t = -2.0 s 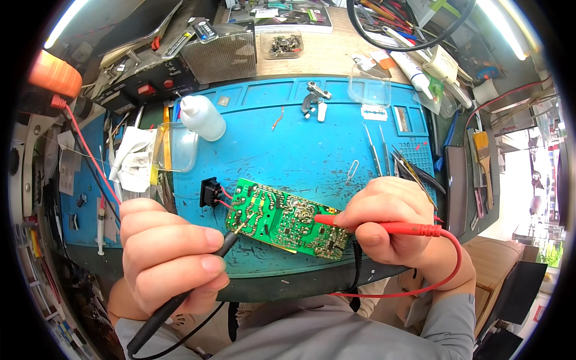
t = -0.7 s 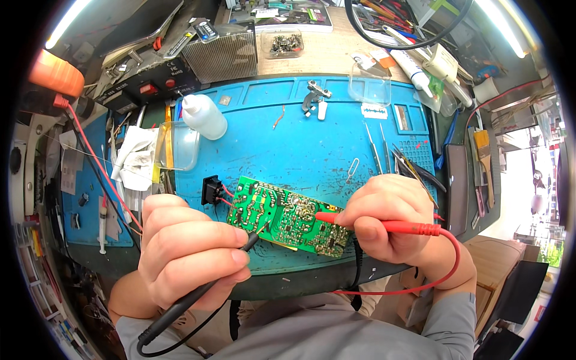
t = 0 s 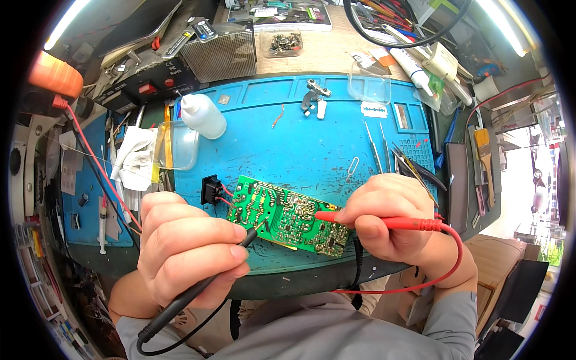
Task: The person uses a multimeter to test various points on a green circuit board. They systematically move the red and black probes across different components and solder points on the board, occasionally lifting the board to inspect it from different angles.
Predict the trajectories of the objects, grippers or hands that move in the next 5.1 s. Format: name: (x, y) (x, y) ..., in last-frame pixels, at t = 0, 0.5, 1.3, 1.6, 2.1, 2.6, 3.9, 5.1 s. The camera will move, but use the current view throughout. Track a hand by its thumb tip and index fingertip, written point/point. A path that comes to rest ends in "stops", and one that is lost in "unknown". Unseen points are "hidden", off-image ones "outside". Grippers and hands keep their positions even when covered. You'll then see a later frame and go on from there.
red multimeter probe: (378, 221) (378, 220) (381, 213) (380, 211) (379, 211) (381, 213) (389, 207) (394, 207)
black multimeter probe: (199, 286) (198, 284) (198, 281) (198, 280) (198, 279) hidden (193, 276) (192, 271)
right hand: (335, 221)/(344, 214) (345, 221)/(343, 215) (338, 212)/(346, 207) (337, 207)/(346, 204) (336, 207)/(343, 203) (335, 208)/(345, 204) (346, 194)/(361, 203) (346, 189)/(370, 203)

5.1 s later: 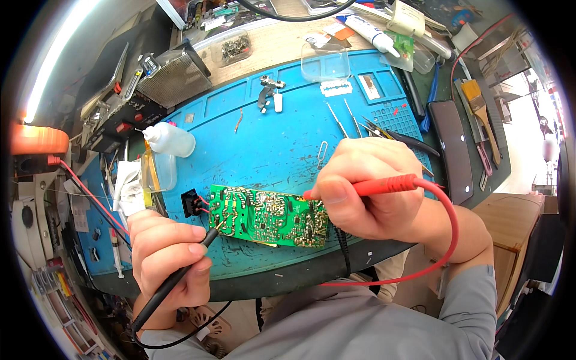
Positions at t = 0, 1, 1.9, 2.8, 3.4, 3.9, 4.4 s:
red multimeter probe: (360, 189) (355, 189) (353, 183) (402, 90) (370, 161) (383, 158) (385, 151)
black multimeter probe: (176, 278) hidden (174, 274) (168, 273) (173, 277) (207, 292) (211, 293)
right hand: (299, 180)/(332, 189) (298, 179)/(328, 191) (298, 178)/(331, 188) (454, 8)/(327, 87) (318, 146)/(327, 167) (326, 141)/(340, 164) (321, 131)/(340, 152)

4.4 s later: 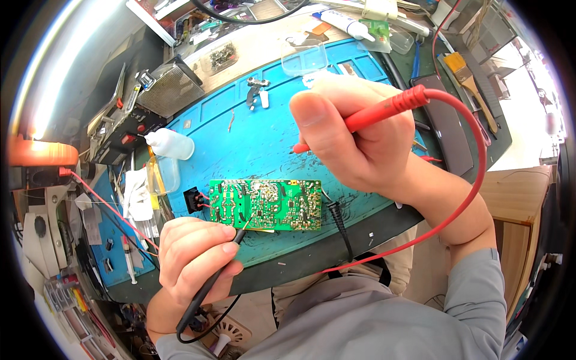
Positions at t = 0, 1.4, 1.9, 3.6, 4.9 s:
black multimeter probe: (212, 278) (212, 279) (215, 280) (245, 325) (251, 328)
left hand: (245, 267)/(227, 244) (249, 261)/(233, 242) (255, 261)/(241, 245) (274, 300)/(278, 296) (268, 302)/(277, 295)
right hand: (292, 111)/(316, 130) (292, 104)/(320, 129) (302, 99)/(321, 122) (304, 99)/(326, 127) (316, 92)/(330, 131)

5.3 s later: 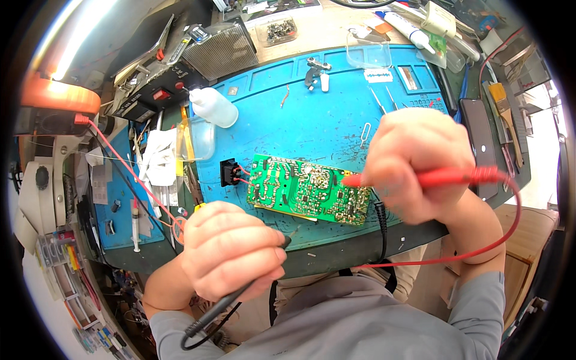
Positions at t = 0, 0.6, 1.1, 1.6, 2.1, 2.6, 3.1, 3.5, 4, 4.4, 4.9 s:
red multimeter probe: (421, 179) (384, 234) (386, 228) (384, 229) (388, 230) (385, 221) (388, 218) (388, 215) (388, 212) (407, 206) (406, 187)
black multimeter probe: (239, 290) (219, 251) (245, 253) (245, 253) (250, 253) (280, 233) (283, 226) (284, 225) (286, 221) (99, 173) (80, 123)
black rotary dial of the orange multimeter: (52, 121) (52, 121) (52, 121) (52, 121) (52, 121) (52, 121) (52, 121) (52, 121) (52, 121) (52, 121) (68, 112)
left hand: (283, 262)/(282, 252) (266, 230)/(266, 218) (297, 242)/(289, 225) (297, 242)/(290, 226) (298, 239)/(293, 225) (305, 235)/(303, 224) (307, 232)/(306, 221) (307, 231)/(306, 220) (305, 229)/(304, 219) (92, 133)/(95, 128) (77, 106)/(84, 116)
right hand: (370, 166)/(377, 174) (328, 235)/(350, 223) (332, 225)/(351, 217) (331, 221)/(351, 221) (334, 218)/(354, 219) (351, 212)/(368, 214) (350, 210)/(368, 211) (348, 207)/(367, 209) (353, 200)/(367, 210) (381, 189)/(381, 198) (378, 166)/(381, 182)

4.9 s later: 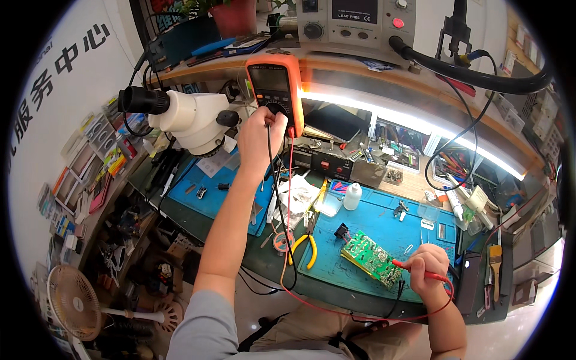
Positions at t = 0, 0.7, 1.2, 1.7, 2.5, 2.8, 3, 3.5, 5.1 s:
red multimeter probe: (419, 271) (418, 270) (418, 271) (422, 269) (404, 280) (404, 279) (403, 279) (403, 281) (401, 283)
black multimeter probe: (270, 124) (274, 132) (342, 233) (333, 245) (336, 267) stops
left hand: (281, 115)/(273, 123) (276, 116)/(272, 123) (369, 236)/(369, 226) (356, 251)/(368, 236) (356, 277)/(361, 267) stops
right hand: (413, 256)/(409, 268) (411, 255)/(408, 266) (411, 254)/(408, 266) (413, 252)/(413, 264) (383, 265)/(398, 276) (383, 264)/(398, 275) (382, 264)/(398, 274) (387, 267)/(392, 274) (387, 268)/(393, 275)

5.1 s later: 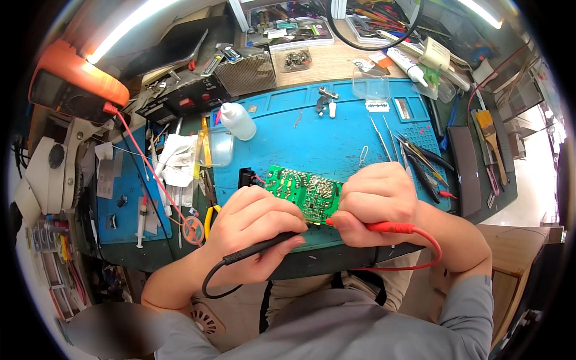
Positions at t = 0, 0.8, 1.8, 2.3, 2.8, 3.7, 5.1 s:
red multimeter probe: (370, 226) (373, 215) (373, 210) (371, 214) (369, 218) (374, 219) (374, 219)
black multimeter probe: (264, 245) (260, 248) (276, 240) (262, 247) (257, 251) (251, 250) (251, 251)
right hand: (337, 211)/(353, 215) (331, 200)/(359, 209) (339, 199)/(361, 210) (329, 199)/(365, 206) (334, 198)/(355, 209) (329, 200)/(364, 211) (328, 200)/(364, 211)

